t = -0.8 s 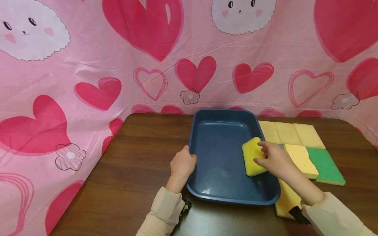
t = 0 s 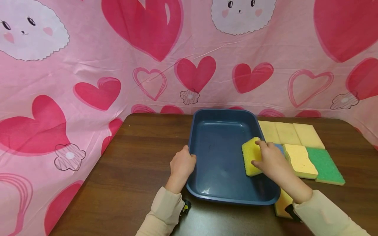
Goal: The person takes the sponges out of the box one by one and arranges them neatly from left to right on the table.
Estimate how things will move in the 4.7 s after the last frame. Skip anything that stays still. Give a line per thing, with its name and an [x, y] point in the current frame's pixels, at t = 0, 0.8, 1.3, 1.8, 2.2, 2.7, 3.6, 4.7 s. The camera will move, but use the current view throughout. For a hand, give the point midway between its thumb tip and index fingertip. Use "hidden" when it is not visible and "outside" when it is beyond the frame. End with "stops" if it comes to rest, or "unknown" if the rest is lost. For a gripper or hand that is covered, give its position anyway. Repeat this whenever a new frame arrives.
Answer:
bright yellow rectangular sponge: [254, 157] [253, 156] [252, 156] [252, 156] [250, 157] [248, 156] [247, 156] [246, 152]

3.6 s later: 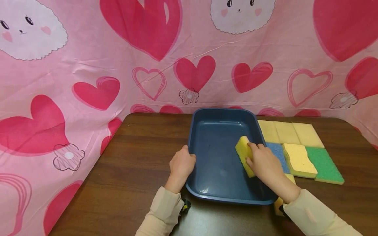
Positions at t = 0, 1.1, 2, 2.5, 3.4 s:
bright yellow rectangular sponge: [246, 156] [246, 151] [252, 147] [263, 148] [293, 162]
right hand: [249, 154] [252, 147] [263, 144] [277, 146] [308, 157]

